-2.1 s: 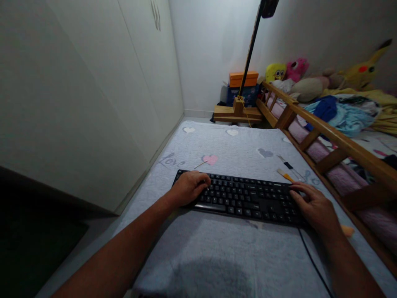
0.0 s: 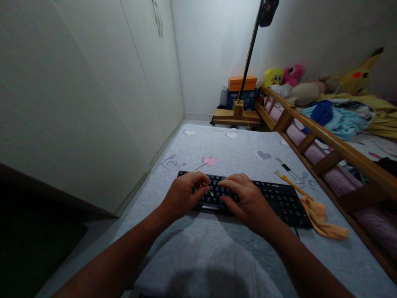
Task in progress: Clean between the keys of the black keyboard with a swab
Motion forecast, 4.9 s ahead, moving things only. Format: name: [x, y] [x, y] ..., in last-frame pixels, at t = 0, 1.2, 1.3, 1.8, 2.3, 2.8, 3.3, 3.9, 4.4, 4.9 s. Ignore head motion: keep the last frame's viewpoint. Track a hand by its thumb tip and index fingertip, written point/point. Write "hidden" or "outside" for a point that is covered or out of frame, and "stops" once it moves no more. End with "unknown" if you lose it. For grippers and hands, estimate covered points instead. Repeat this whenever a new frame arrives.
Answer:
cotton swab: [209, 190] [214, 183] [214, 183] [211, 187] [216, 188] [214, 187] [212, 186] [215, 183] stops
left hand: [206, 188]/[207, 186] [183, 163]/[184, 164] [183, 163]/[184, 163] [186, 164]/[186, 166] stops
right hand: [224, 195]/[217, 189] [215, 182]/[211, 185] [214, 183]/[210, 186] [213, 187]/[208, 188] [217, 187]/[213, 190] [216, 187]/[212, 190] [215, 185]/[209, 187] [218, 182]/[212, 185] [218, 184]/[214, 187] [219, 184]/[215, 187]

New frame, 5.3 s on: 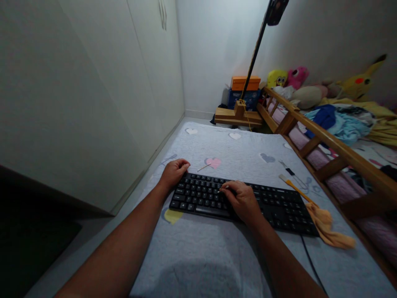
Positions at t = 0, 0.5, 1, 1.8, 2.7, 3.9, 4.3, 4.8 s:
cotton swab: [222, 190] [222, 188] [222, 187] [225, 187] [225, 184] [220, 182] stops
right hand: [223, 189]/[221, 192] [223, 188]/[220, 191] [222, 188]/[220, 192] [227, 186]/[224, 190] [225, 185]/[222, 188] [221, 183]/[217, 185] stops

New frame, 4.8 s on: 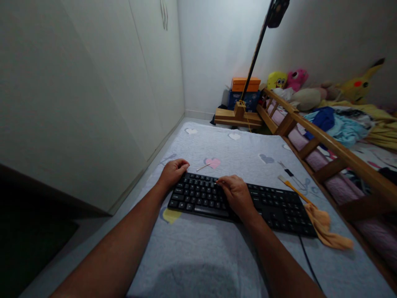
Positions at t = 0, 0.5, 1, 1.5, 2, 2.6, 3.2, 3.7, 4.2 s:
cotton swab: [220, 182] [224, 182] [222, 186] [219, 185] [221, 186] [224, 183] [226, 182] [230, 184] [227, 187]
right hand: [220, 183]/[215, 185] [226, 182]/[222, 184] [225, 187]/[220, 188] [221, 186]/[216, 189] [224, 186]/[220, 189] [226, 183]/[221, 185] [228, 182]/[224, 184] [231, 184]/[227, 186] [229, 187]/[225, 189]

